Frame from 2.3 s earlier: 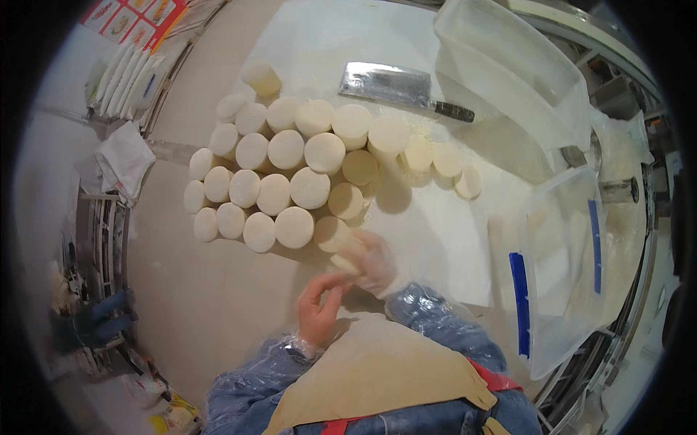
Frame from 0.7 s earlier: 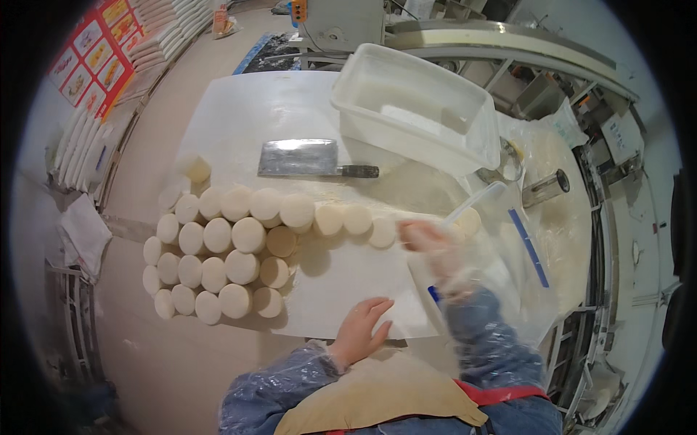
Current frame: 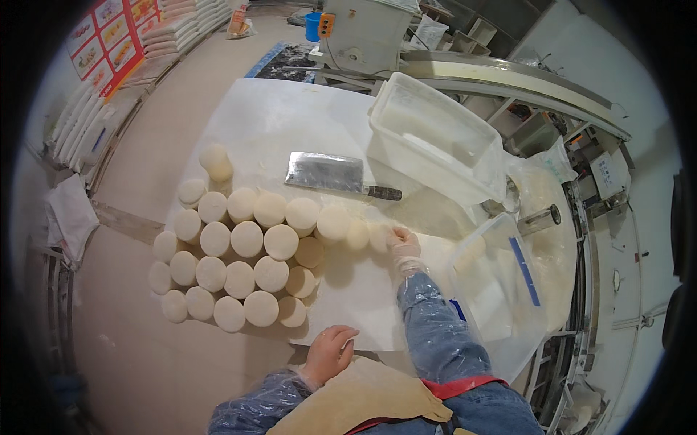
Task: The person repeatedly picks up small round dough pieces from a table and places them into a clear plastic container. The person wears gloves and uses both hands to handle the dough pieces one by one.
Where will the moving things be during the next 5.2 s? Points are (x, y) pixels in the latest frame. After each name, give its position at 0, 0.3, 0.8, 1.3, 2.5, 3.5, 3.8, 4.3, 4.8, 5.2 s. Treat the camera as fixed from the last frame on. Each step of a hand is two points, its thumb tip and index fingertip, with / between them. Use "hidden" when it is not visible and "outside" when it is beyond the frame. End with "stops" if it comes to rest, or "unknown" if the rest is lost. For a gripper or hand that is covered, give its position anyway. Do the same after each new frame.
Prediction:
small stack of round dough wrappers: (380, 236) (376, 244) (358, 235) (393, 262) (402, 248) (480, 283) (472, 252) hidden hidden hidden
left hand: (351, 344)/(357, 333) (360, 340)/(367, 330) (356, 339)/(361, 330) (358, 344)/(360, 337) (349, 345)/(354, 339) (451, 291)/(452, 261) (446, 297)/(448, 269) (299, 347)/(300, 340) (306, 344)/(303, 327) (306, 325)/(300, 310)
right hand: (386, 235)/(395, 229) (379, 242)/(385, 244) (357, 238)/(361, 226) (375, 257)/(397, 233) (386, 247)/(407, 236) (487, 284)/(481, 290) (480, 256)/(472, 257) (330, 304)/(325, 308) (308, 297)/(314, 288) (331, 250)/(339, 247)

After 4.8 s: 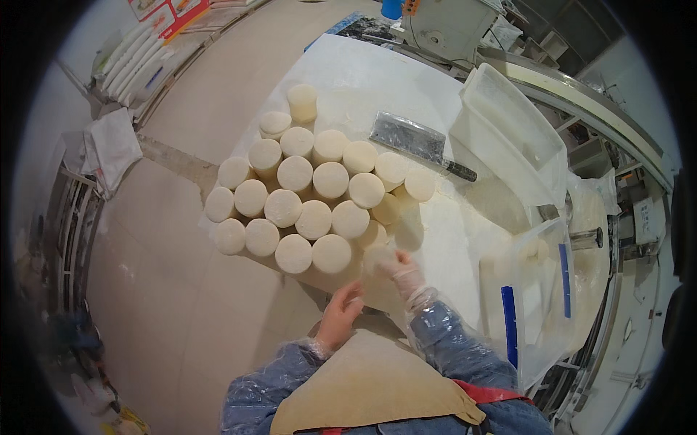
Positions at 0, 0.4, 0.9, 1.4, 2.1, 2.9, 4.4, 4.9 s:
short stack of round dough wrappers: (372, 235) (372, 235) (372, 235) (382, 229) (440, 231) (438, 216) hidden hidden
tall stack of round dough wrappers: (419, 185) (419, 185) (419, 185) (419, 185) (419, 185) (419, 185) (419, 185) (463, 234)
left hand: (359, 302)/(359, 284) (364, 283)/(358, 266) (368, 280)/(364, 263) (372, 264)/(360, 247) (392, 310)/(402, 295) (392, 308)/(399, 304) (402, 236)/(388, 219) (421, 265)/(429, 238)
right hand: (372, 255)/(376, 248) (401, 213)/(406, 213) (416, 211)/(421, 209) (380, 227)/(381, 231) (423, 241)/(441, 219) (424, 234)/(438, 215) (442, 202)/(437, 205) (445, 237)/(471, 223)

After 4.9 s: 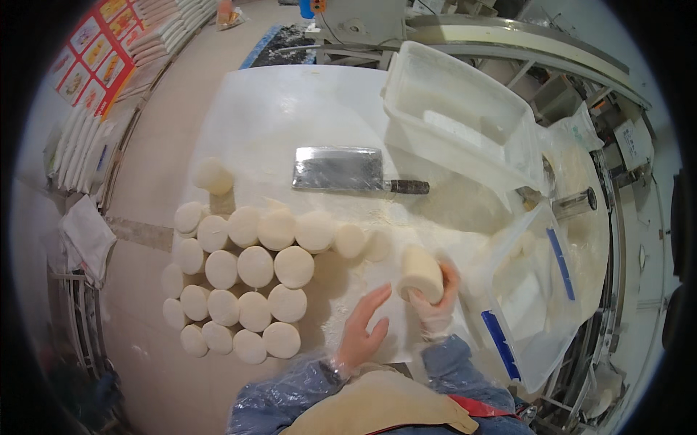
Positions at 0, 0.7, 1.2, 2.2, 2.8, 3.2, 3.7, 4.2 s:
tall stack of round dough wrappers: (420, 275) (441, 238) (437, 285) (515, 265) stops
tall stack of round dough wrappers: (281, 339) (281, 339) (281, 339) (281, 339) (289, 336) (324, 320) (334, 322) (517, 339)
left hand: (382, 319)/(383, 289) (383, 343)/(392, 329) (382, 324)/(388, 315) (443, 339)/(442, 317) (305, 357)/(291, 334) (329, 396)/(326, 377) (327, 389)/(330, 377) (457, 365)/(462, 333)
right hand: (401, 283)/(430, 254) (424, 268)/(456, 252) (425, 282)/(452, 263) (518, 273)/(525, 260) (295, 333)/(306, 314) (331, 327)/(335, 307) (336, 330)/(345, 305) (523, 333)/(518, 309)

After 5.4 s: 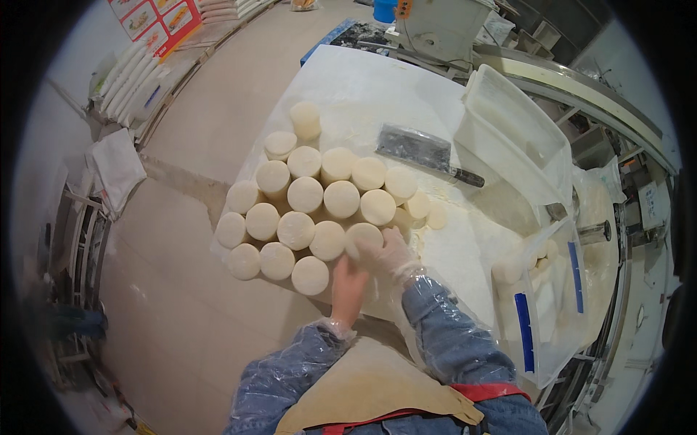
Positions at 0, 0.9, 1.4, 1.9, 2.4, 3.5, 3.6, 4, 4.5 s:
tall stack of round dough wrappers: (364, 241) (384, 249) (418, 280) (572, 309) (553, 272) hidden hidden hidden hidden
tall stack of round dough wrappers: (378, 207) (378, 207) (378, 207) (378, 207) (378, 207) (430, 231) (422, 232) (436, 237) (467, 276)
left hand: (365, 274)/(351, 252) (373, 316)/(381, 298) (373, 299)/(378, 290) (510, 305)/(518, 265) (499, 290)/(506, 257) (393, 314)/(398, 291) (394, 316)/(401, 294) (389, 314)/(398, 295) (403, 305)/(409, 294)
right hand: (362, 247)/(374, 240) (386, 280)/(397, 254) (399, 289)/(416, 260) (566, 311)/(559, 302) (551, 280)/(546, 277) (422, 253)/(442, 234) (417, 253)/(437, 234) (431, 261)/(455, 241) (451, 275)/(476, 261)

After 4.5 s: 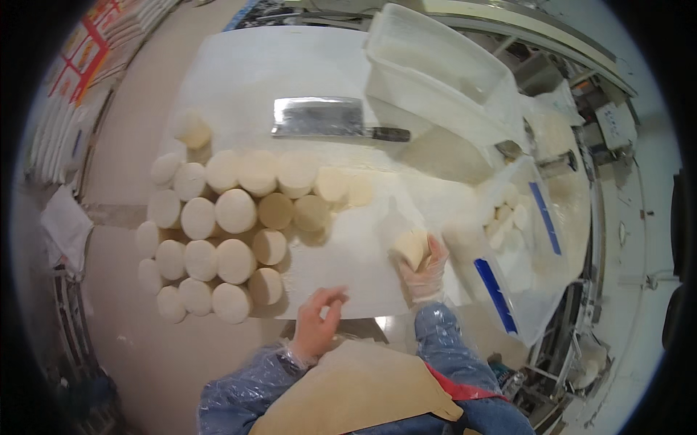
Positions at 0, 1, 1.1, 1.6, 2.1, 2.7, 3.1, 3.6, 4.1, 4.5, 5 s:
tall stack of round dough wrappers: (413, 248) (488, 273) stops
short stack of round dough wrappers: (311, 213) (311, 213) (311, 213) (311, 213) (311, 213) (311, 213) (311, 213) (311, 213) (314, 217) (374, 193) (339, 167)
left hand: (342, 302)/(346, 288) (463, 258)/(457, 223) (448, 270)/(441, 239) (312, 274)/(308, 263) (323, 267)/(321, 258) (323, 246)/(302, 234) (315, 298)/(305, 285) (299, 312)/(294, 301) (316, 244)/(300, 222) (342, 282)/(336, 259) (349, 291)/(351, 278)
right hand: (395, 249)/(421, 228) (488, 268)/(487, 254) (499, 244)/(494, 236) (332, 181)/(340, 174) (319, 211)/(319, 199) (344, 209)/(347, 199) (306, 247)/(307, 236) (289, 252)/(295, 247) (313, 221)/(325, 194) (354, 200)/(364, 170) (352, 198)/(354, 174)

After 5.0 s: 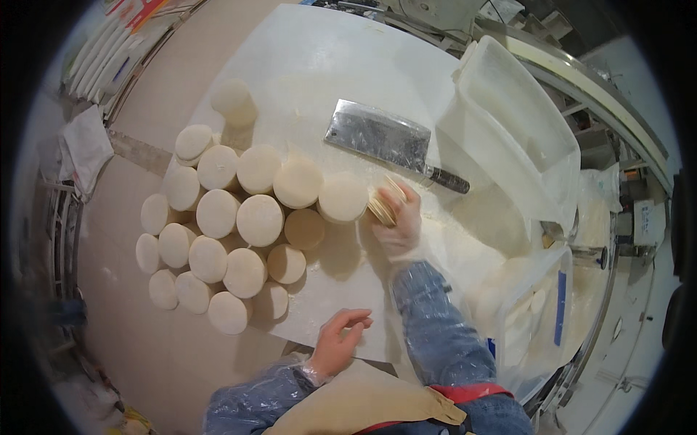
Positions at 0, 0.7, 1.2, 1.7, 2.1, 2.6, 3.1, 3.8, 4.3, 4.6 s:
short stack of round dough wrappers: (387, 201) (409, 289) (538, 351) (507, 330) stops
tall stack of round dough wrappers: (343, 197) (343, 197) (343, 197) (343, 197) (345, 193) (423, 273) (367, 254) (394, 300) (541, 351) (506, 316)
left hand: (353, 329)/(360, 316) (358, 287)/(363, 273) (487, 341)/(490, 306) (422, 328)/(423, 301) (325, 242)/(318, 219) (346, 313)/(352, 286) (335, 325)/(340, 306) (345, 298)/(349, 285) (483, 338)/(492, 303) (473, 334)/(476, 303)
right hand: (388, 234)/(399, 211) (389, 301)/(419, 270) (531, 344)/(531, 329) (513, 323)/(514, 316) (358, 199)/(363, 201) (394, 261)/(424, 236) (361, 274)/(374, 246) (373, 304)/(408, 275) (536, 343)/(533, 330) (503, 318)/(498, 310)

